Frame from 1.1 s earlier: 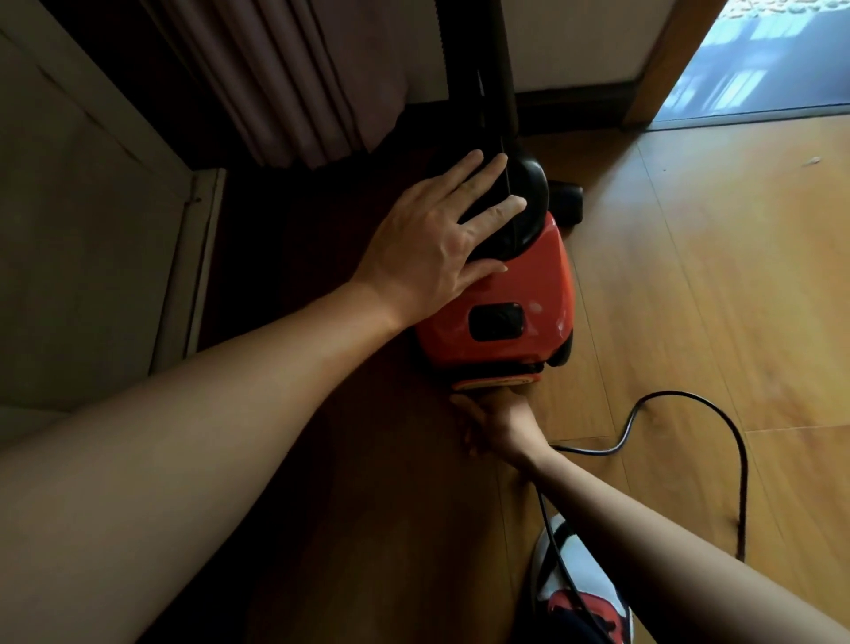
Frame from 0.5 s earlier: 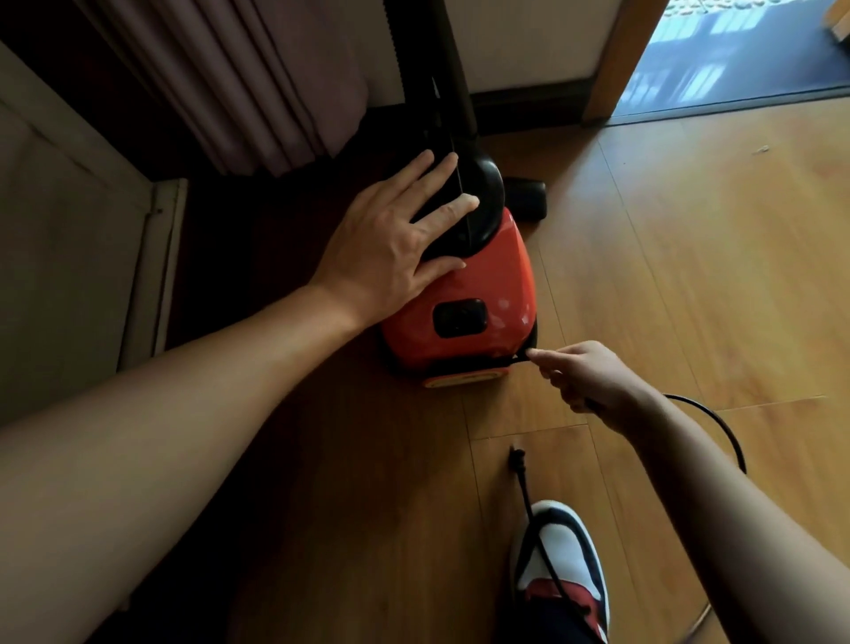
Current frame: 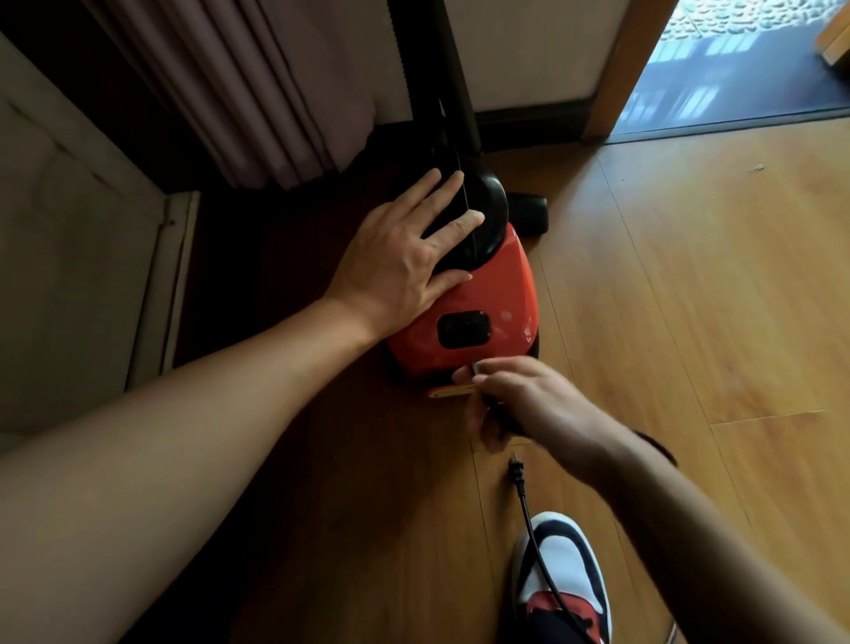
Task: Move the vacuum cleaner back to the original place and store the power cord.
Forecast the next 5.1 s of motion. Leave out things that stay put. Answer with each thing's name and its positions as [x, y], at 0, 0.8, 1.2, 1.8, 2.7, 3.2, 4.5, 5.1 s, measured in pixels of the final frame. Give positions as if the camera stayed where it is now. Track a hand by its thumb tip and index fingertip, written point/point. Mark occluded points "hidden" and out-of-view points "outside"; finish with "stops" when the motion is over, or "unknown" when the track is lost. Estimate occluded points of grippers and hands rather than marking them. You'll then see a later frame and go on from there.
black power cord: [647, 441] [589, 482] [520, 498] [554, 377] [446, 511] [468, 500] [502, 337] [474, 374]
right hand: [481, 377]/[458, 390] [416, 399]/[426, 431] [501, 392]/[511, 414] [551, 366]/[523, 381] [415, 378]/[381, 416] [438, 403]/[445, 430] [461, 365]/[462, 382] [396, 394]/[403, 412]

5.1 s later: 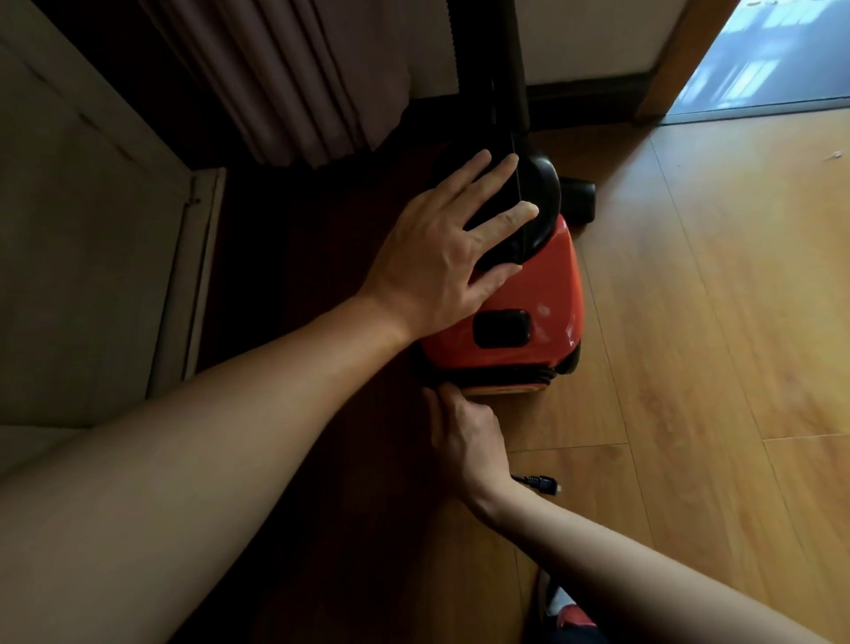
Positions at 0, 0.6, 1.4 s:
black power cord: [511, 376] [517, 376] [565, 377]
right hand: [427, 393]/[433, 412] [472, 400]/[480, 417] [592, 365]/[582, 373]

